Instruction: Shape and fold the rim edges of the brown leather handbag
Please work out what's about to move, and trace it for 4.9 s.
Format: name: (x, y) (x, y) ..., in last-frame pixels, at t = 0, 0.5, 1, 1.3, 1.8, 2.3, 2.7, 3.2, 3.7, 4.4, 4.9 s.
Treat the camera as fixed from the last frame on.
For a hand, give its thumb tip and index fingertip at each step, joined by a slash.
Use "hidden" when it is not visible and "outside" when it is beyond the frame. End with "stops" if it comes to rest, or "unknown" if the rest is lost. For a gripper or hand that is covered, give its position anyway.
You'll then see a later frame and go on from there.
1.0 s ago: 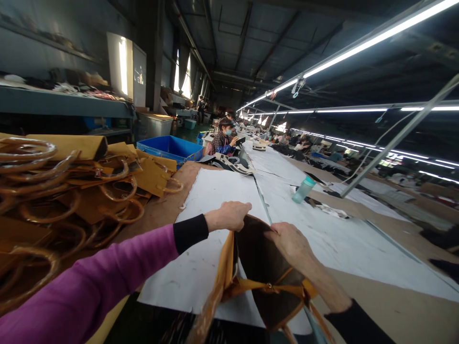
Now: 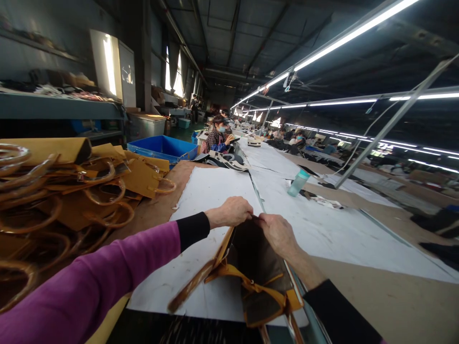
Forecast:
brown leather handbag: (257, 268) (255, 266) (264, 269) (242, 247) (240, 250) (249, 259) (248, 261) (247, 259) (247, 258) (245, 257) (248, 255)
left hand: (249, 216)/(249, 218) (250, 219)/(247, 211) (238, 250)/(237, 228) (219, 226)/(225, 223) (222, 221)/(223, 221) (236, 224)/(244, 223) (247, 227)/(250, 228) (253, 223)/(254, 226) (254, 219)/(253, 224) (254, 222)/(257, 225) (248, 224)/(252, 223)
right hand: (259, 221)/(259, 226) (253, 217)/(250, 219) (272, 223)/(274, 231) (273, 232)/(279, 242) (268, 232)/(277, 242) (267, 231)/(272, 241) (267, 231)/(268, 238) (267, 231)/(267, 237) (266, 230)/(267, 237) (264, 224)/(264, 230) (265, 224)/(259, 221)

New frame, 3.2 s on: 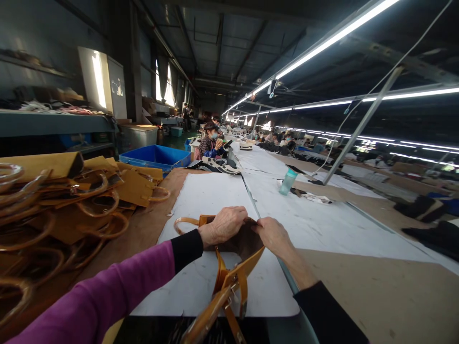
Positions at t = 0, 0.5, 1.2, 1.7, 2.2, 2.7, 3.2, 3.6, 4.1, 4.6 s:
left hand: (242, 220)/(243, 223) (243, 217)/(243, 221) (243, 219)/(247, 222) (238, 222)/(242, 220) (223, 223)/(221, 226) (228, 218)/(226, 223) (222, 221)/(222, 226) (218, 222)/(219, 229) (219, 220)/(219, 229) (216, 223)/(217, 229)
right hand: (255, 226)/(256, 232) (254, 226)/(256, 232) (253, 221)/(254, 226) (253, 220)/(249, 218) (246, 222)/(248, 225) (236, 216)/(233, 222) (235, 218)/(235, 226) (226, 221)/(226, 228) (247, 218)/(252, 227) (251, 216)/(255, 226)

